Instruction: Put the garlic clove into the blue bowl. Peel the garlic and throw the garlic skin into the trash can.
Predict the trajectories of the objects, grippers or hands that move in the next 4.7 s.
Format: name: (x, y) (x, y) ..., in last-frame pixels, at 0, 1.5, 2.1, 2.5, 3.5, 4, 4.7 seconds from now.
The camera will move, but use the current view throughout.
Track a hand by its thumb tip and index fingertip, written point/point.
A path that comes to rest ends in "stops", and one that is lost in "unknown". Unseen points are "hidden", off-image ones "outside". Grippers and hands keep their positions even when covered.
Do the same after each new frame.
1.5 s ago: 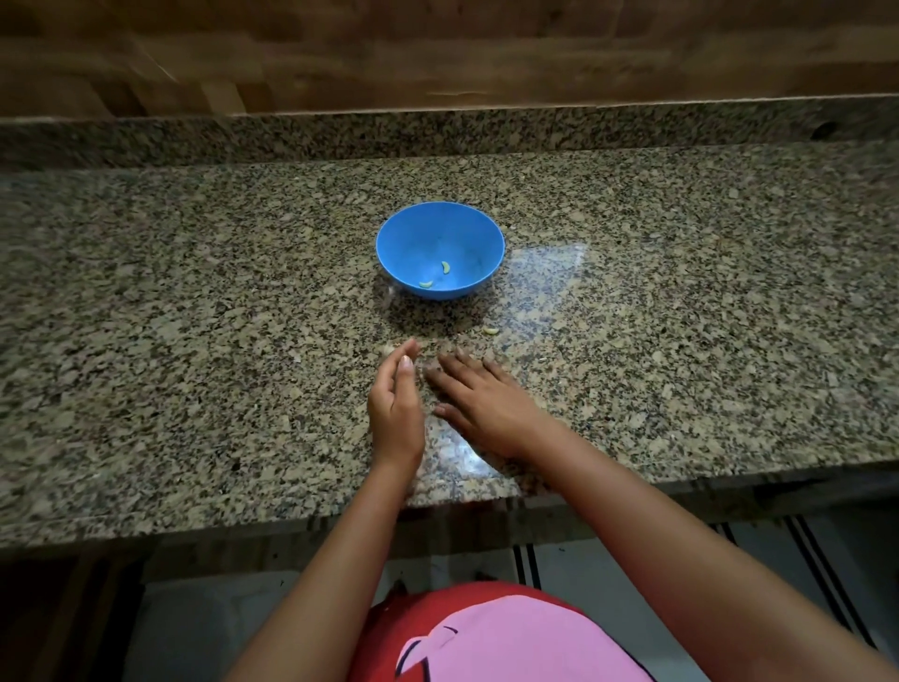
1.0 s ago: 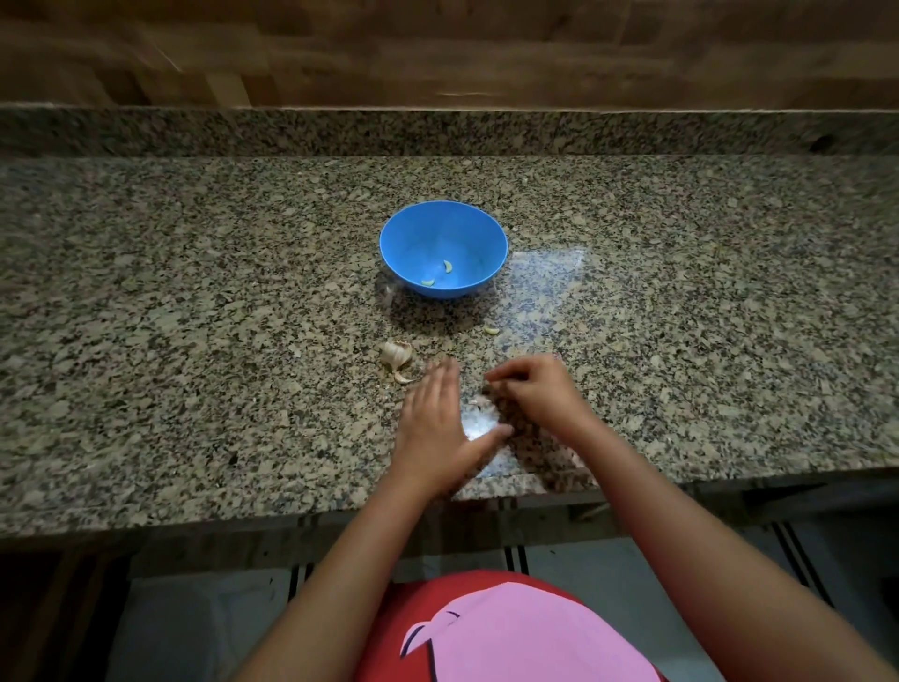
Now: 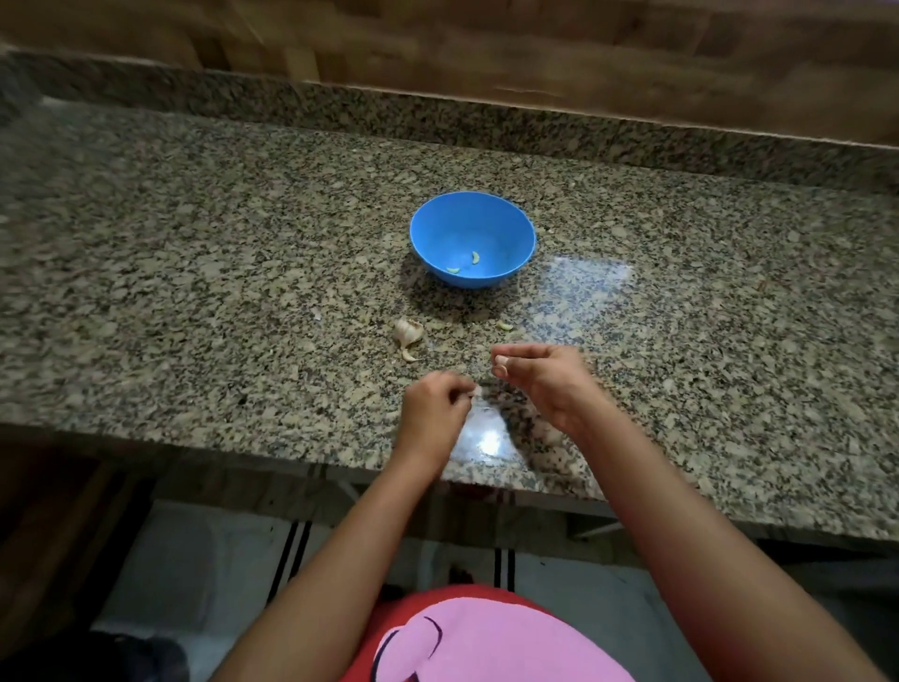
garlic clove: (504, 326) hidden hidden hidden hidden (473, 253) (463, 275)
garlic skin scraps: (500, 364) outside outside hidden hidden hidden hidden
left hand: (465, 387)/(471, 376) outside outside outside (437, 286)/(450, 284) (402, 279)/(411, 270) (398, 344)/(408, 333)
right hand: (499, 366)/(493, 355) outside outside outside (503, 325)/(504, 324) (469, 250)/(470, 249) (432, 354)/(440, 360)

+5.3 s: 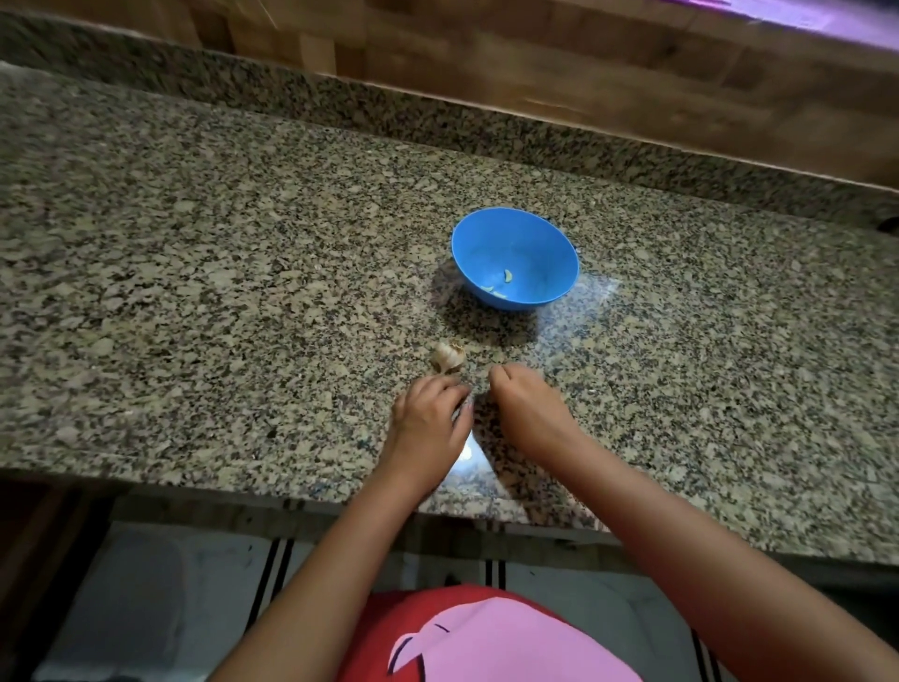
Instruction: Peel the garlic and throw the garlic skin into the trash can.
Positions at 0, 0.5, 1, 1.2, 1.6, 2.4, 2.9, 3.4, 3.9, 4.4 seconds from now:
garlic clove: hidden (505, 387) (521, 376) (516, 382) (520, 379) (521, 362) (536, 376) (541, 377) (511, 369) (520, 373)
left hand: (469, 397)/(469, 377) (501, 373)/(502, 387) (514, 367)/(508, 378) (511, 371)/(509, 383) (516, 369)/(514, 379) (507, 343)/(509, 356) (527, 374)/(533, 374) (531, 370)/(535, 367) (500, 361)/(510, 363) (509, 370)/(512, 364)
right hand: (499, 391)/(492, 389) (506, 389)/(529, 379) (534, 397)/(529, 385) (521, 386)/(536, 376) (532, 393)/(534, 375) (534, 369)/(559, 361) (533, 376)/(554, 366) (537, 372)/(564, 367) (551, 389)/(536, 380) (521, 377)/(517, 371)

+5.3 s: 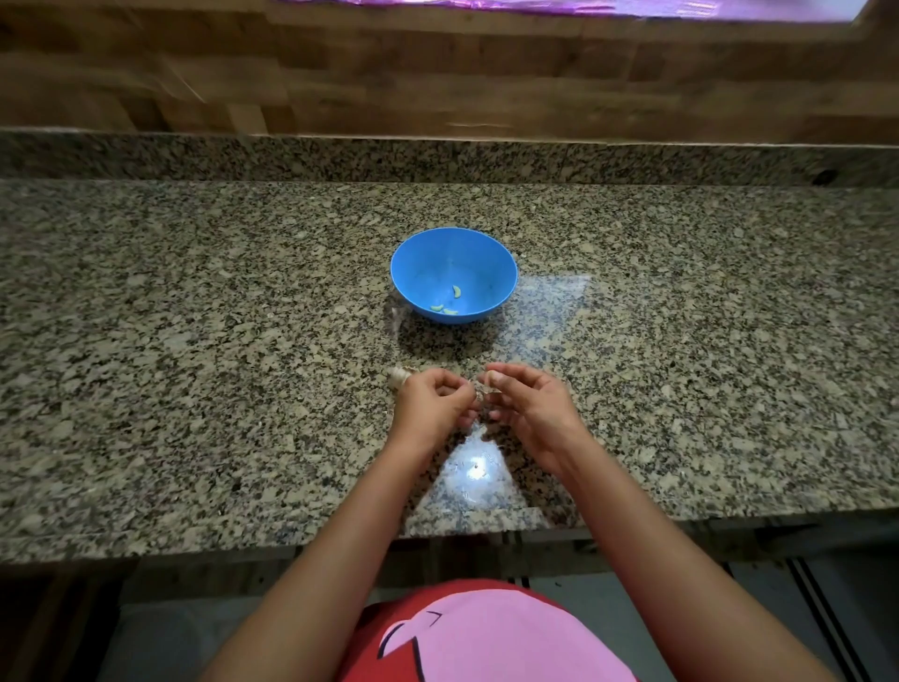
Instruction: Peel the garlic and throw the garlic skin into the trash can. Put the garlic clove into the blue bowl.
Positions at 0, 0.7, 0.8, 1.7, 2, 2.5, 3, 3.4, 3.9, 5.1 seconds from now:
garlic clove: (483, 384) (487, 386) (487, 387) (494, 376) (507, 366) (498, 357) (490, 349) stops
garlic skin scraps: hidden hidden hidden (486, 392) (487, 390) (463, 398) (405, 428) outside outside hidden
left hand: (471, 386)/(468, 391) (488, 384)/(486, 388) (488, 385)/(487, 389) (483, 374)/(481, 381) (476, 384)/(473, 385) (457, 388)/(453, 395) (397, 423)/(399, 429) outside outside outside
right hand: (490, 380)/(482, 372) (490, 387)/(483, 381) (491, 385)/(485, 381) (502, 377)/(498, 371) (505, 361)/(505, 362) (469, 395)/(482, 383) (439, 415)/(432, 418) outside outside outside

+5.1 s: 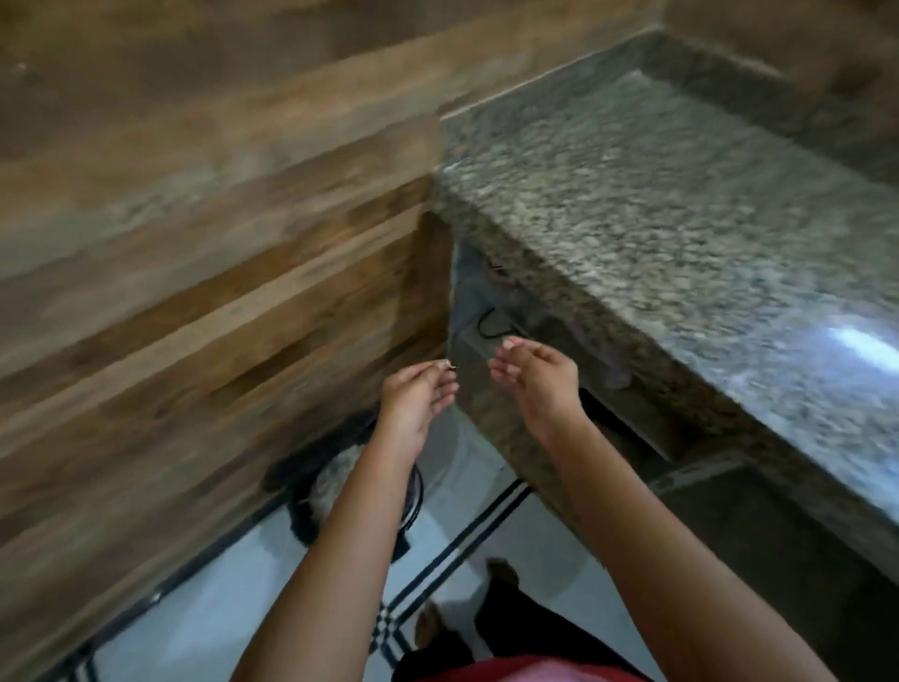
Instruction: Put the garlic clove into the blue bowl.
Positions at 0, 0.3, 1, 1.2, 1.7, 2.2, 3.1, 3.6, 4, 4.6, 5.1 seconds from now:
left hand: (444, 364)/(449, 365) (762, 345)/(777, 354) outside outside outside outside outside outside outside outside outside
right hand: (503, 347)/(502, 345) (853, 362)/(863, 361) outside outside outside outside outside outside outside outside outside

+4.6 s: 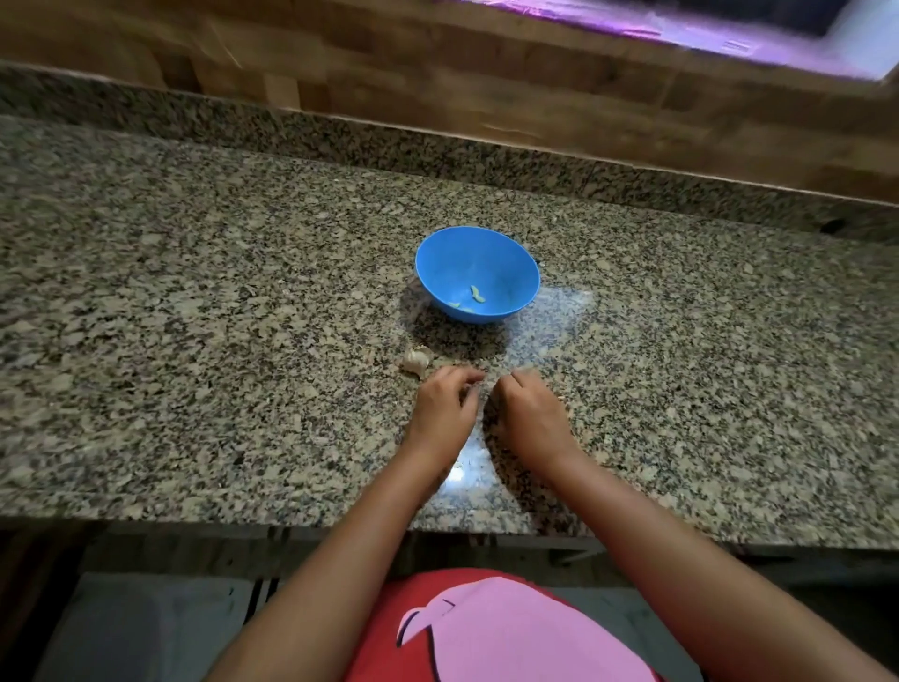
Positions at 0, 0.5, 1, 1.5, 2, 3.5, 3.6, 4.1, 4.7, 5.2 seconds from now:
garlic clove: (494, 366) (501, 373) (491, 358) (487, 370) (497, 361) (495, 382) (500, 391) (486, 366) (515, 367) (516, 364)
garlic skin scraps: hidden hidden hidden hidden hidden hidden hidden (481, 355) (486, 366) (483, 382)
left hand: (474, 383)/(480, 368) (491, 365)/(498, 378) (493, 336)/(496, 366) (486, 347)/(491, 374) (490, 337)/(486, 361) (489, 373)/(492, 394) (497, 382)/(500, 404) (485, 361)/(491, 382) (488, 366)/(486, 379) (483, 383)/(481, 374)
right hand: (507, 421)/(503, 411) (490, 371)/(491, 367) (488, 359)/(500, 378) (491, 369)/(501, 385) (497, 371)/(491, 376) (513, 377)/(504, 384) (509, 371)/(504, 379) (491, 379)/(495, 380) (520, 368)/(516, 368) (525, 371)/(522, 364)

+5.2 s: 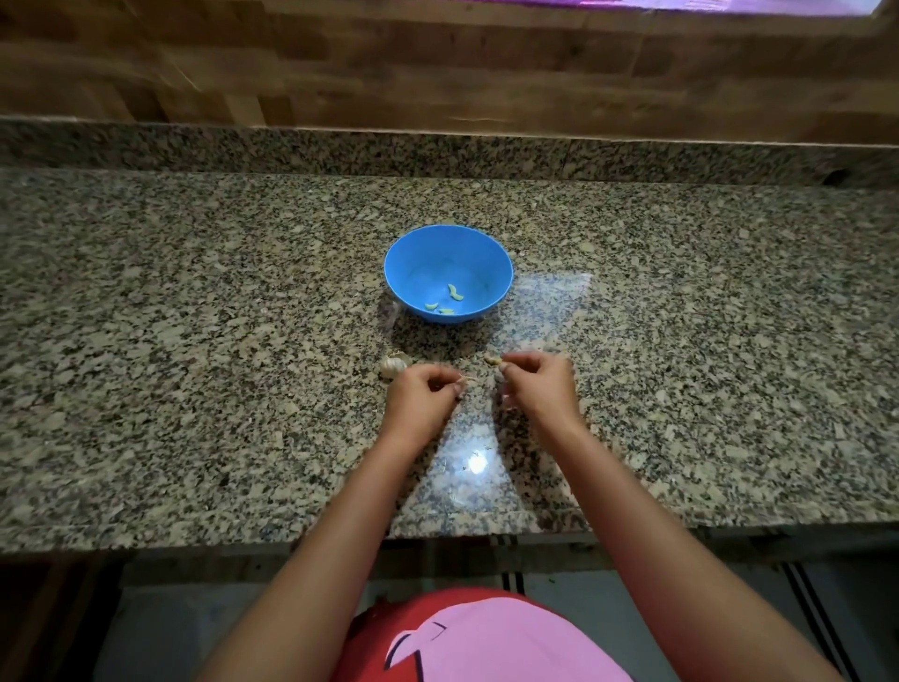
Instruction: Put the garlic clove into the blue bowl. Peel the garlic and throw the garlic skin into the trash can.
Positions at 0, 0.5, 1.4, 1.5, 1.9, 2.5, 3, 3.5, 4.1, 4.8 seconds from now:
garlic bulb: (392, 368) (392, 368) (392, 368) (392, 368) (392, 368) (392, 368) hidden hidden (394, 365) (416, 353)
garlic clove: (494, 360) (477, 378) (477, 378) (477, 378) (477, 378) (477, 378) (477, 354) (477, 331) (430, 307) (430, 307)
garlic skin scraps: (462, 381) (214, 518) outside hidden hidden hidden hidden hidden hidden hidden
left hand: (461, 383)/(460, 373) (205, 524)/(209, 510) outside outside outside (11, 544)/(10, 548) (425, 339)/(441, 341) (436, 321)/(450, 322) (409, 383)/(412, 350) (432, 365)/(430, 335)
right hand: (504, 367)/(502, 359) (242, 493)/(227, 499) outside outside outside (96, 532)/(78, 535) (477, 351)/(480, 347) (479, 331)/(479, 332) (440, 343)/(432, 336) (425, 354)/(431, 361)

